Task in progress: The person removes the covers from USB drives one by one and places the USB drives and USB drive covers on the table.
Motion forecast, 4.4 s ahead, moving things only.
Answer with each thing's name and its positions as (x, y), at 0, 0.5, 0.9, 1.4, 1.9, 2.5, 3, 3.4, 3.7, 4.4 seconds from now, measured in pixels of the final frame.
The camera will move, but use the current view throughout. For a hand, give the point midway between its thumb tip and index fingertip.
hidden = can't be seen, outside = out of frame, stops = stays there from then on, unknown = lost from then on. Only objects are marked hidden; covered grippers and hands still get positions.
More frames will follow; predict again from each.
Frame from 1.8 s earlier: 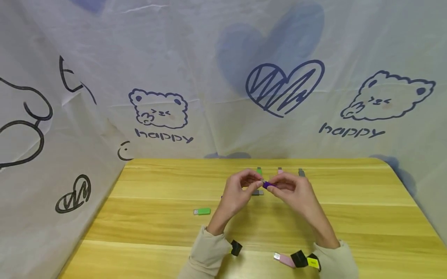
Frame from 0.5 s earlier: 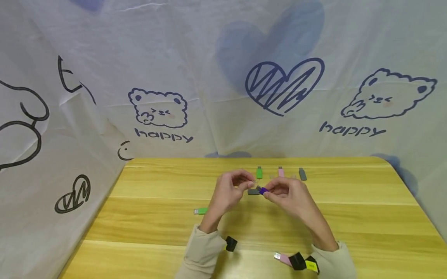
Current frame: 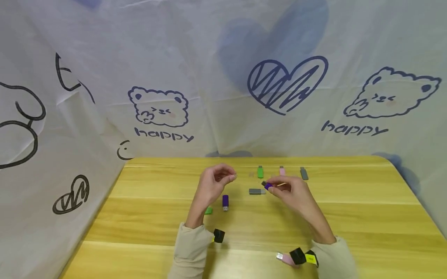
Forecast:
purple USB drive: (267, 185) (246, 168) (241, 172) stops
clear USB cover: (235, 177) (224, 175) (221, 176) (221, 176) (227, 173) (231, 172) stops
left hand: (234, 174) (223, 172) (220, 173) (220, 173) (226, 170) (228, 169) (229, 168) (229, 166) (229, 169) (230, 171)
right hand: (264, 183) (243, 164) (241, 167) (239, 164) (269, 172) (300, 182) (306, 183) (298, 187) (294, 189) (280, 237)

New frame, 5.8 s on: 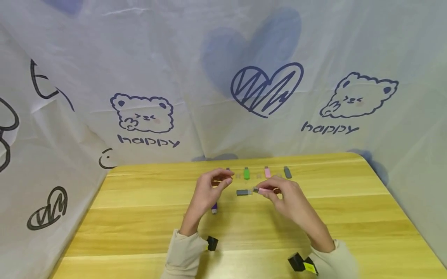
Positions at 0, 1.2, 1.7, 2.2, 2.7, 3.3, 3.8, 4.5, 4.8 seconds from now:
pink USB drive: (263, 191) (252, 186) (251, 187) (250, 188) (276, 177) (299, 183) (295, 191) stops
clear USB cover: (256, 190) (246, 183) (244, 185) (243, 186) (223, 176) (234, 182) (248, 190) (280, 191) (287, 191)
left hand: (232, 175) (244, 181) (242, 183) (240, 184) (222, 174) (233, 181) (246, 188) (276, 187) (283, 186)
right hand: (255, 188) (247, 182) (246, 184) (245, 185) (271, 174) (293, 179) (290, 185) (300, 183) (312, 176)

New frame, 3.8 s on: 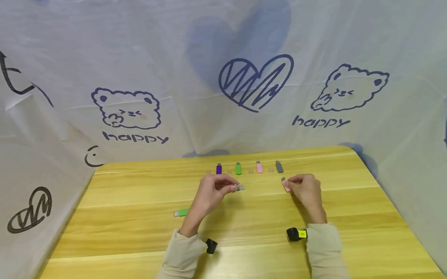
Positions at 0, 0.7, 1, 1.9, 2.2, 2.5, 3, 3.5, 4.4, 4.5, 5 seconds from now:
clear USB cover: (238, 187) (271, 186) (278, 186) stops
gray USB drive: (234, 188) (234, 188) (234, 188) (234, 188) (234, 188) (234, 188) (234, 188) (232, 188) (240, 179) (245, 180) (247, 175)
left hand: (236, 184) (267, 182) (274, 181) (268, 177) (240, 169) (221, 164) (209, 165) (206, 166) (212, 168) (216, 169) (235, 179)
right hand: (281, 180) (291, 177) (303, 171) (305, 170) (295, 166) (283, 166) (254, 173) (230, 184) (235, 177) (239, 176) (244, 170)

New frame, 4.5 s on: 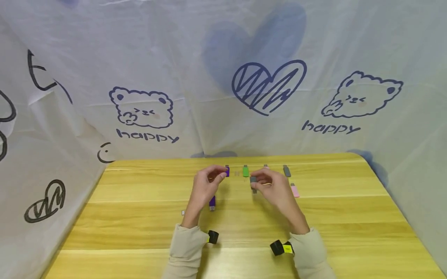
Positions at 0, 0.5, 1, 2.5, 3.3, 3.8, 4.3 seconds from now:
gray USB drive: (254, 182) (256, 177) (250, 181) (277, 176) (271, 190) stops
clear USB cover: (254, 191) (250, 183) (244, 180) (225, 174) (239, 185) (251, 190) (264, 193)
left hand: (225, 170) (244, 180) (242, 178) (224, 172) (237, 182) (249, 187) (262, 188)
right hand: (248, 178) (253, 172) (248, 178) (272, 174) (267, 185) (276, 178) (311, 170)

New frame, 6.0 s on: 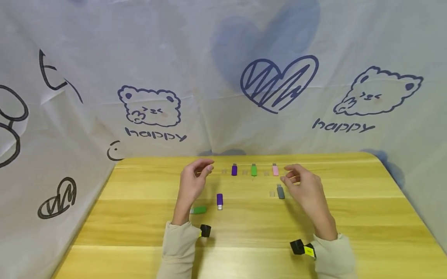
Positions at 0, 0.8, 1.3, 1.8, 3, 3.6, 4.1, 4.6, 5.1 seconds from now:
purple USB drive: (219, 200) (219, 199) (221, 194) (245, 186) (254, 180) (251, 183) (253, 186) (259, 187) (255, 190)
clear USB cover: (220, 208) (218, 207) (231, 201) (246, 194) (246, 178) (245, 181) (231, 172) (229, 174) (228, 177)
left hand: (213, 163) (205, 163) (205, 162) (219, 167) (244, 174) (245, 176) (233, 170) (228, 172) (227, 175)
right hand: (278, 172) (216, 193) (219, 193) (241, 182) (249, 178) (246, 182) (251, 185) (255, 181) (251, 184)

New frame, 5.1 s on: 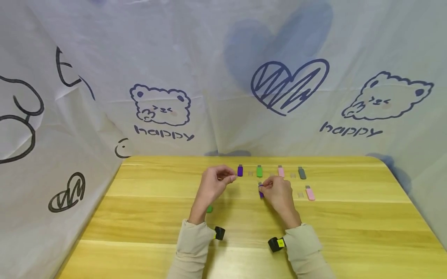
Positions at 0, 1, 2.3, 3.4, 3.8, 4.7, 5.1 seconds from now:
clear USB cover: (235, 177) (249, 191) (252, 193) (252, 193) (252, 193) hidden hidden
green USB drive with clear cover: (210, 209) (210, 209) (210, 209) (210, 209) (198, 209) (225, 189) (246, 183)
left hand: (234, 175) (246, 186) (226, 171) (188, 172) (187, 172) (206, 171) (225, 173)
right hand: (257, 185) (284, 173) (304, 170) (203, 197) (197, 204) (225, 186) (242, 181)

